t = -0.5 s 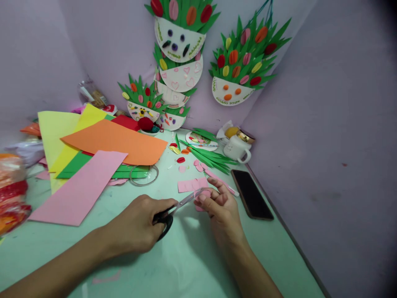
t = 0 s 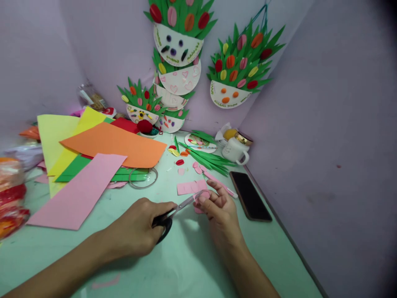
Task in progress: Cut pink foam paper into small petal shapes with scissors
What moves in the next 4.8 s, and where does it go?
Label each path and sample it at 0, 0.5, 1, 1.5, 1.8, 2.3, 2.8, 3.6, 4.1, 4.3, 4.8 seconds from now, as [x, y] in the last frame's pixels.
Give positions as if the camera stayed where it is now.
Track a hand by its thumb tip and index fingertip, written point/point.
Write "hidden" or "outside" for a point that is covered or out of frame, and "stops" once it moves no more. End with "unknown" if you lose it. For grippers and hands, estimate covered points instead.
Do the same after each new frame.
small pink foam petal: [202, 197] [199, 200] [198, 200] [197, 200] [197, 201] [196, 201] [196, 201] [192, 206] [193, 205] [193, 204] [194, 202]
right hand: [199, 195]/[208, 183] [196, 197]/[206, 184] [193, 200]/[203, 186] [194, 200]/[203, 185] [196, 198]/[204, 185] [195, 199]/[205, 185] [197, 196]/[206, 185] [192, 200]/[202, 187] [192, 200]/[202, 186] [192, 199]/[202, 185] [196, 196]/[205, 185]

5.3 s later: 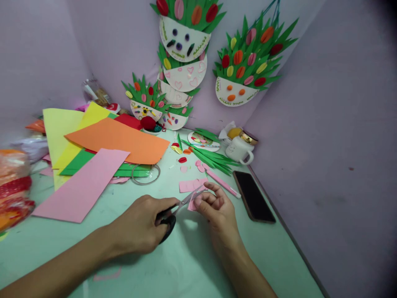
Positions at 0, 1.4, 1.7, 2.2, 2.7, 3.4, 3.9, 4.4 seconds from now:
black-handled scissors: [175, 209] [174, 209] [173, 209] [173, 209] [173, 209] [173, 208] [170, 207] [164, 186]
small pink foam petal: [195, 201] [198, 198] [199, 198] [200, 197] [201, 197] [201, 197] [202, 196] [206, 195]
left hand: [167, 222]/[173, 226] [164, 222]/[170, 227] [160, 223]/[168, 226] [161, 223]/[171, 228] [164, 223]/[170, 228] [162, 221]/[173, 226] [156, 218]/[172, 219] [170, 197]/[168, 191]
right hand: [195, 197]/[206, 185] [199, 195]/[208, 183] [198, 194]/[209, 182] [201, 193]/[210, 181] [201, 193]/[210, 182] [201, 193]/[212, 181] [200, 193]/[210, 182] [207, 190]/[215, 181]

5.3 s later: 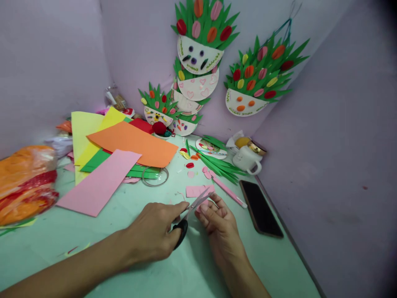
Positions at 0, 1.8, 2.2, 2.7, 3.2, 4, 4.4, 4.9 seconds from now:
black-handled scissors: [185, 216] hidden [152, 169] [153, 169] [161, 176] [167, 187] [184, 217] [184, 214]
small pink foam petal: [202, 205] [215, 204] [234, 204] [211, 221] stops
pink foam strip with traced petals: [197, 191] [197, 191] [197, 191] [197, 191] [207, 182] [248, 172] [222, 175] [201, 184]
right hand: [203, 204]/[211, 194] [216, 197]/[221, 190] [227, 194]/[228, 193] [221, 193]/[220, 191] [221, 183]/[223, 190] [246, 187]/[248, 190] [226, 192]/[225, 196] [209, 200]/[210, 207]

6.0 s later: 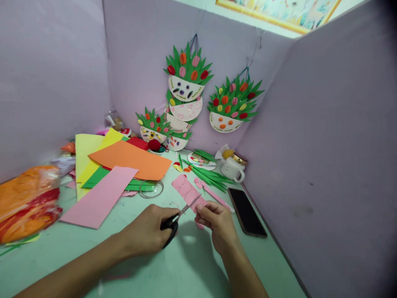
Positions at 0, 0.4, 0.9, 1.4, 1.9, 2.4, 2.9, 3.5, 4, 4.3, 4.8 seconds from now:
black-handled scissors: [177, 217] [174, 223] [176, 221] [171, 204] [172, 203] [183, 219] stops
pink foam strip with traced petals: [189, 193] [182, 194] [171, 201] stops
small pink foam square piece: hidden [194, 206] [201, 203] [182, 214] [181, 220] [207, 203] [203, 204] stops
left hand: [173, 230]/[174, 236] [176, 233]/[180, 234] [182, 230]/[183, 221] [181, 219]/[179, 202] [179, 218]/[180, 203] [181, 236]/[185, 225] [178, 232]/[183, 228] [177, 230]/[183, 228] [175, 231]/[181, 230] stops
right hand: [196, 204]/[199, 213] [192, 206]/[197, 215] [198, 202]/[200, 210] [178, 217]/[180, 224] [177, 218]/[178, 225] [202, 200]/[203, 206] [199, 202]/[200, 209] [198, 203]/[198, 208] [198, 203]/[200, 210] [199, 202]/[200, 210] [197, 203]/[197, 207]

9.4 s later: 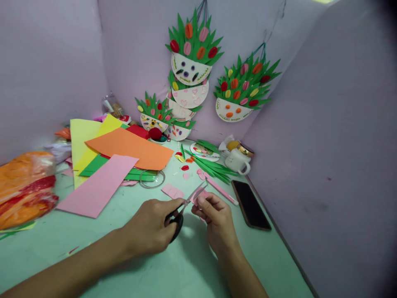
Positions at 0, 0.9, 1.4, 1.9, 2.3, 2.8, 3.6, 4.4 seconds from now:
left hand: [174, 222]/[182, 221] [174, 221]/[184, 220] [171, 220]/[182, 218] [173, 220]/[183, 217] [172, 220]/[183, 217] [173, 218]/[183, 217] [171, 218]/[183, 216] [168, 216]/[178, 216]

